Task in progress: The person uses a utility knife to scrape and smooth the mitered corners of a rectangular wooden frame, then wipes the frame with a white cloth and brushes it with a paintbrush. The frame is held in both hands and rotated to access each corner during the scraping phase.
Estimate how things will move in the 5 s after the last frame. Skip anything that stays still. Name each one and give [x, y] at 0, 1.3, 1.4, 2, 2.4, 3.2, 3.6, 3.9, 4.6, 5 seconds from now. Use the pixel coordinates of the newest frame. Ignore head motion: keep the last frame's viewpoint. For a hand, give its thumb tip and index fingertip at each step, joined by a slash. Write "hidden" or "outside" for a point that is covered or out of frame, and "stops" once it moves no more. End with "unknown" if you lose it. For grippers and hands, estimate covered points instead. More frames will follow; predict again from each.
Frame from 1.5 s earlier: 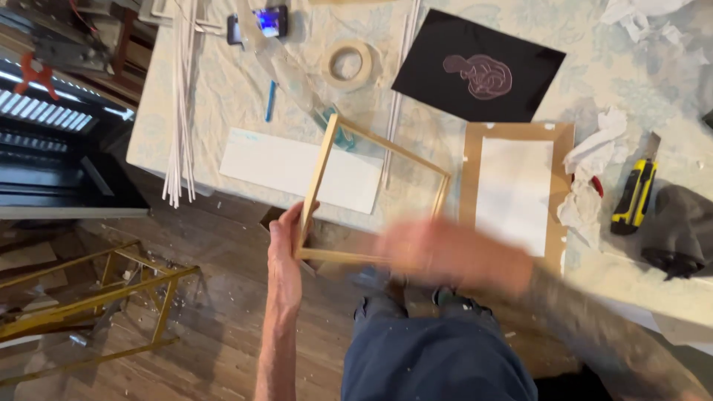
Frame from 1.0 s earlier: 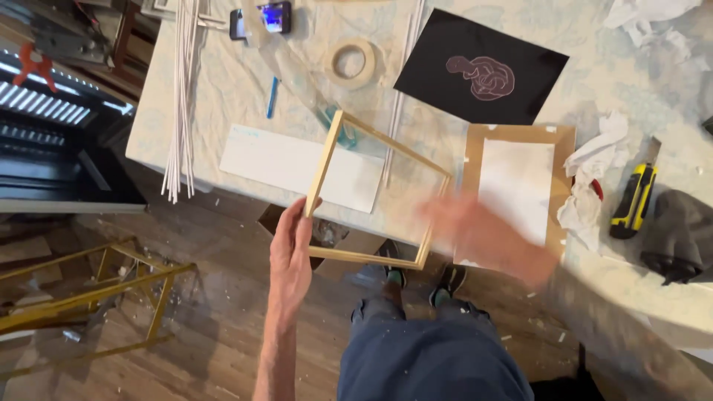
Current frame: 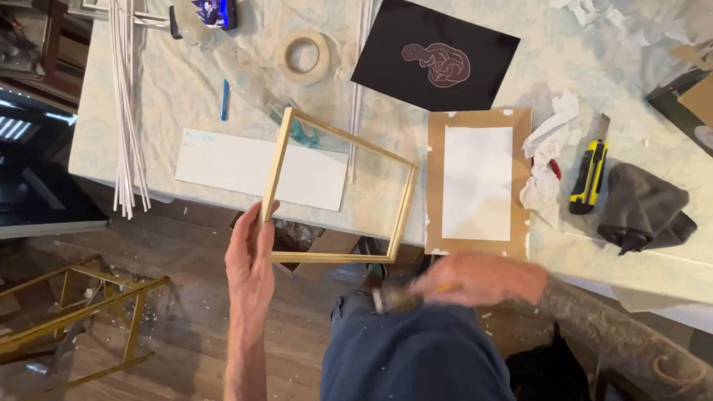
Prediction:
light wooden picture frame: [338, 192] [339, 193] [343, 195] [282, 191] outside outside outside outside [74, 254] [348, 200]
clear glass pane: [338, 192] [339, 193] [343, 195] [282, 191] outside outside outside outside [74, 254] [348, 200]
flat paintbrush with yellow handle: [414, 294] [427, 258] [471, 259] [403, 281] [302, 314] [310, 329] [320, 330] [329, 337] [373, 314] [415, 297]
left hand: [267, 227]/[266, 203] [268, 227]/[265, 201] [269, 227]/[267, 202] [169, 258]/[160, 223] unknown
right hand: [430, 306]/[410, 299] [427, 259]/[424, 269] [453, 215]/[437, 237] [386, 234]/[368, 220] [247, 252]/[201, 217] [253, 276]/[196, 229] [272, 275]/[217, 231] [282, 277]/[237, 250] [338, 264]/[306, 232] [403, 246]/[388, 235]

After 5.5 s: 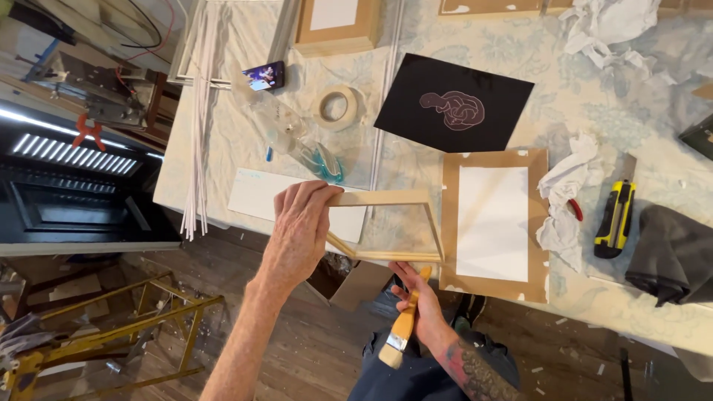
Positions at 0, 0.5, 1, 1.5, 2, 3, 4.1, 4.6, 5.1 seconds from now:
light wooden picture frame: [381, 228] [384, 232] [370, 260] [372, 285] [373, 289] [366, 248] [386, 230] [417, 164] [453, 184]
clear glass pane: [381, 228] [379, 240] [376, 256] [372, 285] [369, 289] [378, 245] [393, 231] [422, 163] [456, 173]
flat paintbrush with yellow handle: [404, 321] [510, 338] [529, 197] [474, 269] [397, 262] [555, 293] outside [578, 75] [578, 75]
brown backing board with white sheet: [494, 224] [494, 224] [494, 224] [494, 224] [494, 224] [493, 224] outside outside outside
left hand: [329, 206]/[339, 190] [340, 232]/[346, 208] [346, 267]/[343, 255] [354, 334]/[347, 325] [349, 343]/[352, 330] [352, 264]/[352, 245] [347, 259]/[334, 239] [389, 187]/[385, 173] [486, 205]/[462, 193]
right hand: [409, 273]/[399, 260] [531, 279]/[501, 285] [569, 151]/[537, 182] [458, 204]/[455, 238] [383, 205]/[381, 234] [520, 292]/[547, 299] outside/[580, 3] [494, 143]/[489, 137] [524, 223]/[511, 198]

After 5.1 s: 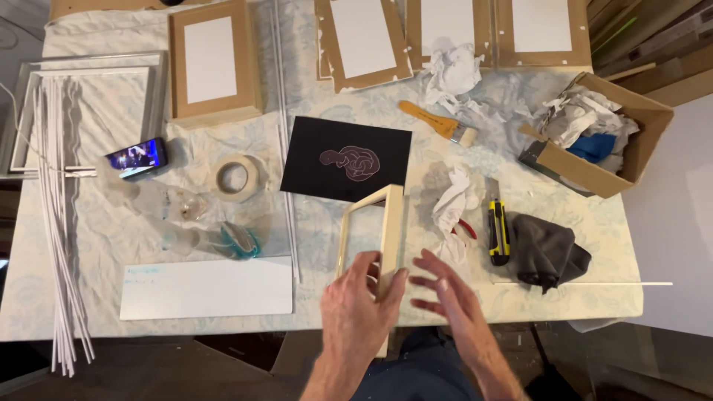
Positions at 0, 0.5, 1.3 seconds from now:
light wooden picture frame: [371, 256] [257, 320] [96, 323]
clear glass pane: [371, 245] [392, 282] [383, 262]
left hand: [404, 271]/[380, 260] [242, 351]/[239, 332] outside/[97, 389]
right hand: [439, 281]/[421, 253] [460, 282]/[446, 263] [448, 284]/[440, 267]

